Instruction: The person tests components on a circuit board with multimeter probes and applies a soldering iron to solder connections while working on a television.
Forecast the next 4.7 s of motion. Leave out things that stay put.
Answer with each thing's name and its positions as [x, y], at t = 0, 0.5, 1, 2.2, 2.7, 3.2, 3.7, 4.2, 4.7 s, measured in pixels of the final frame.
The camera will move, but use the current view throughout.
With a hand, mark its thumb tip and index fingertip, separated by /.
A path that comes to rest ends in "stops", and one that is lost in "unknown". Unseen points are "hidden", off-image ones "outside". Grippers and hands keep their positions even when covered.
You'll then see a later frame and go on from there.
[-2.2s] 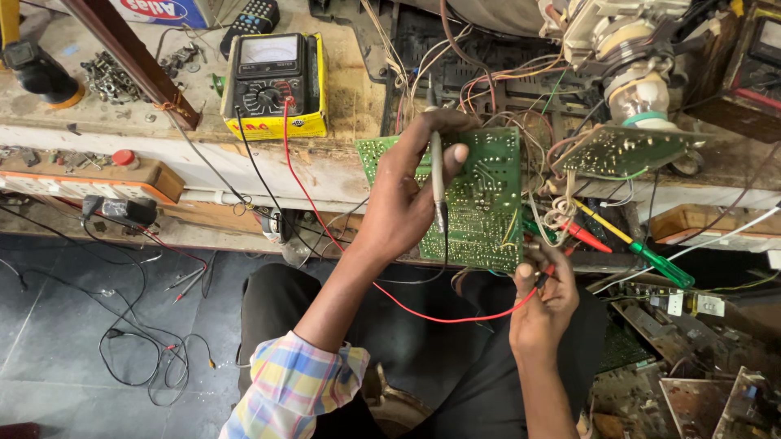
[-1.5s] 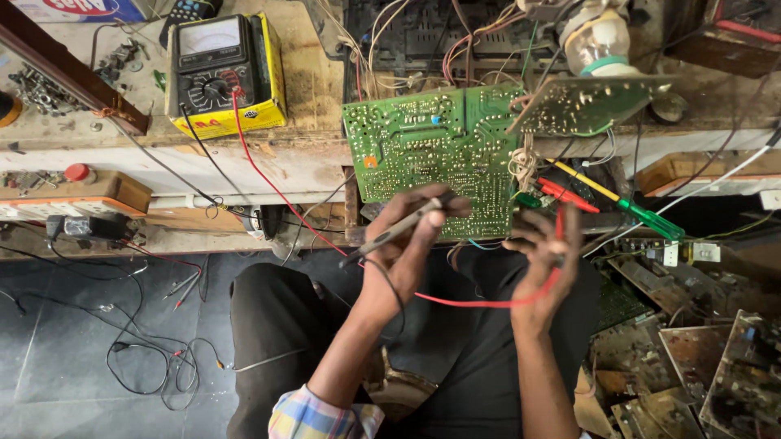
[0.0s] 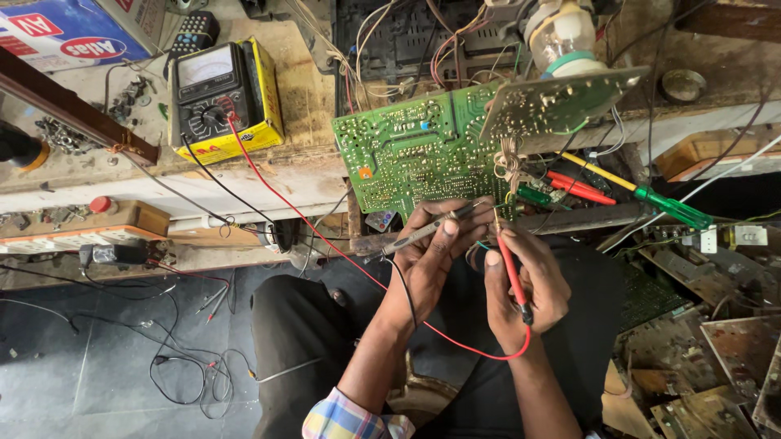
red multimeter probe: [512, 271] [518, 272] [522, 267] [547, 266] [547, 253] [551, 251] [551, 253] [541, 262] [478, 287]
grey multimeter probe with black lead: [422, 232] [429, 236] [432, 234] [432, 248] [430, 250] [436, 247] [436, 246] [418, 248] [429, 289]
left hand: [449, 224]/[462, 204] [459, 227]/[471, 207] [461, 224]/[472, 205] [465, 237]/[473, 218] [463, 237]/[471, 219] [469, 235]/[472, 224] [463, 234]/[474, 215] [453, 238]/[463, 217] [472, 274]/[464, 241]
right hand: [495, 251]/[510, 230] [499, 250]/[513, 230] [506, 247]/[518, 231] [524, 249]/[533, 225] [523, 236]/[535, 212] [530, 238]/[538, 212] [532, 237]/[540, 218] [522, 248]/[539, 229] [472, 272]/[484, 260]

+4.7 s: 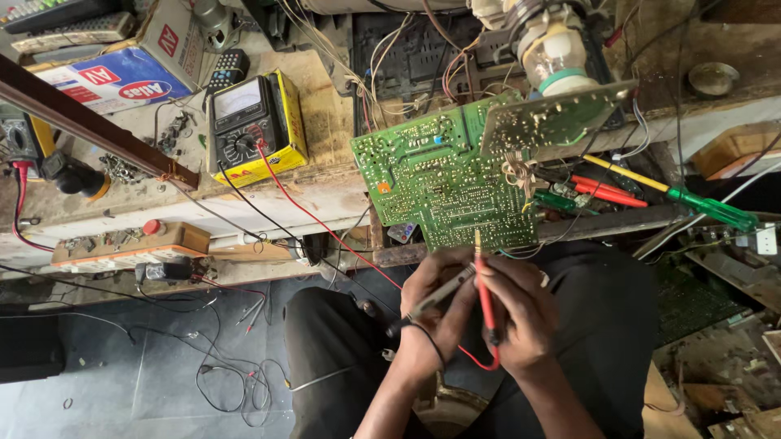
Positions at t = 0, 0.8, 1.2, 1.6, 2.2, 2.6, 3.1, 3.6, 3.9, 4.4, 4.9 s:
red multimeter probe: [484, 294] [418, 246] [444, 234] [449, 230] [455, 233] [458, 234] [452, 231] stops
grey multimeter probe with black lead: [437, 296] [553, 307] [582, 292] [589, 290] [592, 276] [591, 270] [605, 270] [601, 277] [568, 295] [545, 290] [540, 287]
left hand: [478, 281]/[470, 249] [440, 237]/[446, 214] [475, 231]/[475, 208] [479, 224]/[481, 203] [485, 230]/[488, 216] [489, 227]/[491, 217] [485, 227]/[487, 217] [479, 230]/[484, 217] [477, 229]/[482, 217] [483, 229]/[487, 217] [476, 228]/[485, 215]
right hand: [479, 278]/[489, 266] [531, 257]/[543, 241] [543, 255]/[560, 245] [550, 258]/[568, 240] [548, 243]/[559, 223] [545, 239]/[551, 225] [559, 236]/[561, 227] [565, 254]/[557, 227] [531, 257]/[543, 234] [513, 248]/[531, 238] [508, 248]/[526, 239]

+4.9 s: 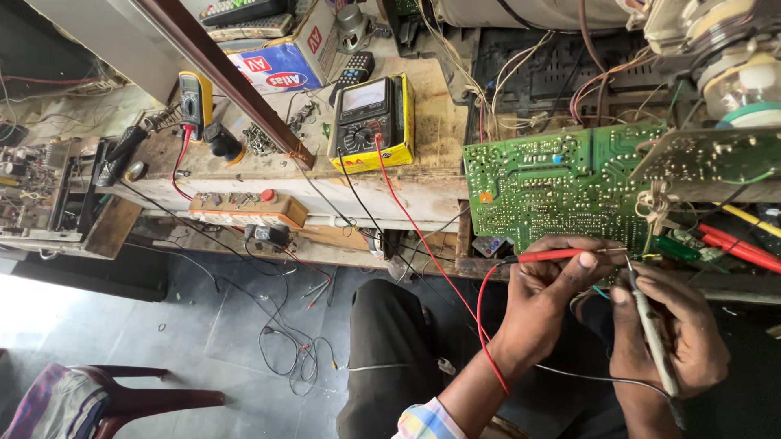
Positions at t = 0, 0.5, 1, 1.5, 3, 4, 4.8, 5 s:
grey multimeter probe with black lead: [652, 338] [650, 336] [650, 343] [650, 343] [695, 348] [695, 352] [649, 344] [650, 345]
left hand: [588, 256]/[601, 245] [586, 256]/[599, 244] [588, 260]/[601, 248] [584, 262]/[591, 250] [592, 262]/[601, 251] [582, 261]/[589, 253] [593, 267]/[602, 256] [598, 270]/[607, 258]
right hand: [620, 286]/[644, 281] [620, 290]/[641, 283] [618, 293]/[643, 286] [616, 296]/[641, 285] [661, 301]/[686, 294] [659, 298]/[695, 293] [626, 288]/[649, 280] [627, 287]/[651, 279]

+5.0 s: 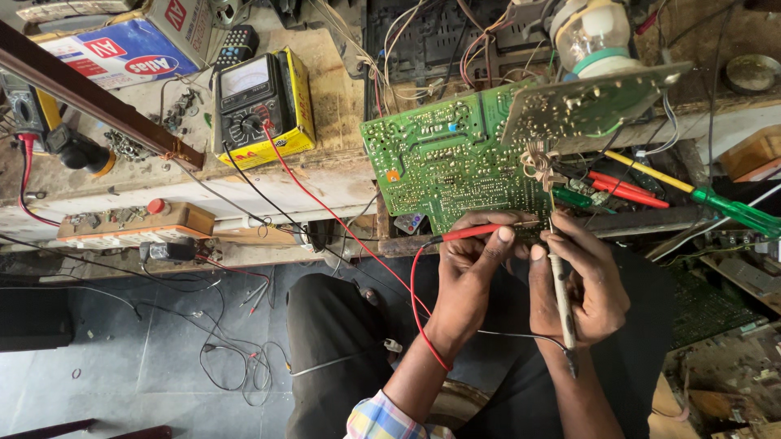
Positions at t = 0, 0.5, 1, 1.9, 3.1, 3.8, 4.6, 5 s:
red multimeter probe: [477, 230] [480, 231] [478, 230] [468, 248] [571, 255] [574, 264] stops
grey multimeter probe with black lead: [561, 296] [564, 294] [582, 294] [572, 309] [449, 273] [463, 247] [462, 241] [463, 241]
left hand: [509, 232]/[516, 219] [510, 232]/[517, 220] [510, 230]/[517, 226] [505, 245]/[504, 231] [504, 229]/[506, 202] [529, 225]/[522, 212] [523, 217]/[517, 207] [525, 219]/[520, 204]
right hand: [536, 245]/[554, 234] [538, 240]/[555, 232] [551, 250]/[565, 244] [542, 257]/[559, 251] [587, 251]/[608, 229] [549, 236]/[558, 215] [546, 238]/[556, 220] [550, 237]/[559, 222]

